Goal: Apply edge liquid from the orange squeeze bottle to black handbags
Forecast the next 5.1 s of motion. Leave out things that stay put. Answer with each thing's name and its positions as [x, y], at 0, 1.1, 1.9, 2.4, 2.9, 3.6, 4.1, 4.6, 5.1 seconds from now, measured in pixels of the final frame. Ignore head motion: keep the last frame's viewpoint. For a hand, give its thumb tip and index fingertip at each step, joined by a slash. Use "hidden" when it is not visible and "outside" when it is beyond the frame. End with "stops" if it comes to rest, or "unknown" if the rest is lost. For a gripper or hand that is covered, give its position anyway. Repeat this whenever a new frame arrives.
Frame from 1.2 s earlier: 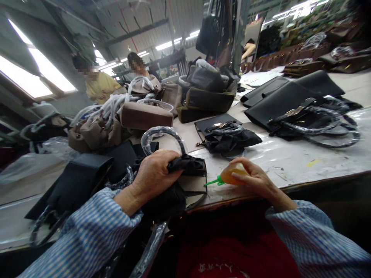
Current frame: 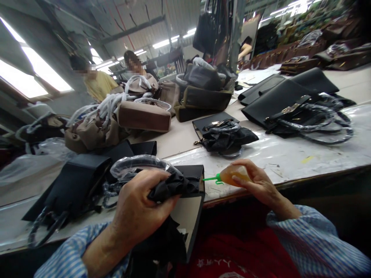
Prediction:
orange squeeze bottle with green nozzle: [233, 175] [236, 177] [233, 183] [238, 185] [235, 186] [238, 184] [238, 193] [240, 193] [243, 199]
left hand: [172, 190]/[172, 182] [173, 200]/[166, 209] [172, 201]/[164, 215] [171, 203]/[168, 213] [171, 202]/[173, 201] [173, 204]/[176, 198] [174, 204]/[177, 200] [174, 205]/[179, 199] [174, 205]/[179, 197]
right hand: [232, 176]/[232, 167] [233, 177]/[233, 166] [231, 182]/[230, 173] [235, 182]/[234, 174] [233, 183]/[233, 176] [234, 180]/[235, 174] [234, 190]/[234, 181] [237, 190]/[237, 182] [236, 195]/[236, 187]

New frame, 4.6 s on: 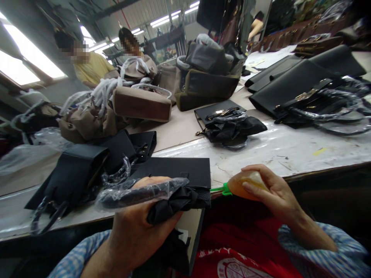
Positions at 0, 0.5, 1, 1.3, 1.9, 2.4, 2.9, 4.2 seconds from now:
orange squeeze bottle with green nozzle: [245, 185] [249, 192] [247, 191] [250, 194] [257, 204] [261, 211] [262, 212] [267, 229]
right hand: [242, 183]/[242, 174] [242, 189]/[242, 179] [245, 190]/[244, 179] [246, 191]/[245, 180] [250, 200]/[248, 185] [253, 205]/[249, 191] [255, 208]/[251, 193] [265, 228]/[256, 201]

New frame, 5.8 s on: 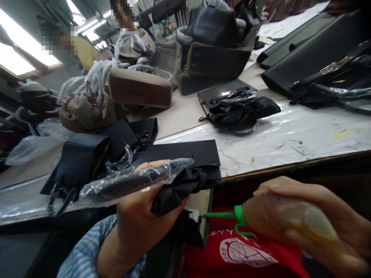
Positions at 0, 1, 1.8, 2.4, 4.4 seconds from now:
orange squeeze bottle with green nozzle: [282, 219] hidden [280, 129] [235, 109] [175, 121]
black handbag with open sides and wrapped handles: [176, 191] [158, 178] [123, 153] [167, 157] [155, 153]
left hand: [179, 184]/[184, 178] [147, 156]/[140, 150] [116, 150]/[140, 152] [149, 200]/[141, 214] [139, 133]/[145, 121]

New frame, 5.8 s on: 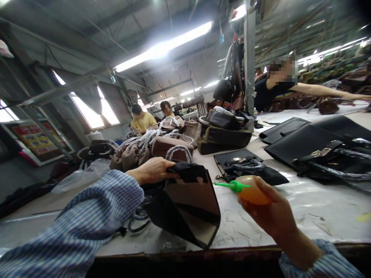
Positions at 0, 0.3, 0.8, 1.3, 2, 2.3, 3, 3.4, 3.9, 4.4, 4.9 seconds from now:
orange squeeze bottle with green nozzle: [252, 190] [264, 191] [278, 197] [275, 191] [272, 197] [270, 201] [270, 206] [271, 210] [265, 214] [262, 219] [263, 220]
black handbag with open sides and wrapped handles: [181, 202] [185, 209] [191, 211] [194, 214] [194, 216] stops
left hand: [178, 177]/[176, 174] [186, 187]/[184, 185] [198, 185]/[194, 184] [207, 182]/[202, 179] [207, 184]/[203, 181] [206, 185]/[202, 181] [207, 185]/[201, 181] [207, 185]/[201, 182] stops
right hand: [252, 180]/[244, 180] [264, 181]/[255, 176] [276, 190]/[273, 182] [271, 188]/[271, 179] [268, 197]/[269, 186] [267, 200]/[267, 188] [266, 206]/[265, 194] [268, 208]/[266, 196] [264, 214]/[261, 201] [259, 216]/[257, 203] [259, 223]/[257, 209]

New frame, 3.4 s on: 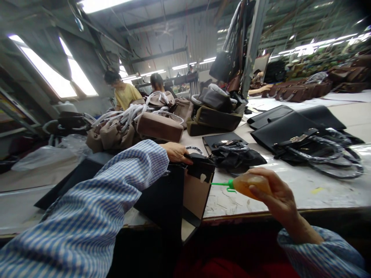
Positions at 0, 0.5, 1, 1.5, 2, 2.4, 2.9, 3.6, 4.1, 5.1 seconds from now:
orange squeeze bottle with green nozzle: [251, 186] [245, 190] [241, 194] [242, 194] [236, 206] [240, 200] [234, 213] [233, 208] [233, 190] [237, 194]
black handbag with open sides and wrapped handles: [177, 195] [176, 195] [177, 195] [176, 194] [176, 194] [176, 194] [176, 194] [175, 189] [175, 181] [174, 189]
left hand: [193, 164]/[187, 162] [192, 164]/[186, 161] [192, 164]/[186, 162] [191, 164]/[185, 161] [190, 164]/[185, 161] [190, 164]/[185, 161] [189, 164]/[184, 161] [184, 162]/[179, 160] [179, 168]/[172, 168] [180, 178]/[170, 179]
right hand: [249, 184]/[248, 174] [244, 190]/[243, 179] [239, 192]/[239, 181] [239, 197]/[238, 185] [236, 204]/[234, 192] [238, 202]/[237, 190] [233, 211]/[231, 201] [230, 206]/[230, 196] [230, 190]/[231, 182] [234, 191]/[235, 185]

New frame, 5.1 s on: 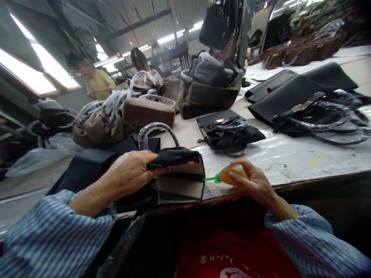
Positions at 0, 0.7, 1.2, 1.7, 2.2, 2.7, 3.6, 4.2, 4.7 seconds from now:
orange squeeze bottle with green nozzle: [232, 175] [233, 175] [233, 173] [233, 181] [235, 187] [235, 185] [234, 181] [236, 191] [235, 195]
black handbag with open sides and wrapped handles: [164, 180] [162, 185] [161, 191] [160, 197] [161, 203] [161, 208] [160, 212] stops
right hand: [229, 172]/[230, 166] [229, 172]/[230, 166] [229, 172]/[230, 165] [230, 178]/[230, 171] [232, 182]/[231, 175] [232, 184]/[231, 175] [232, 183]/[232, 173] [234, 192]/[233, 181] [234, 195]/[234, 184]

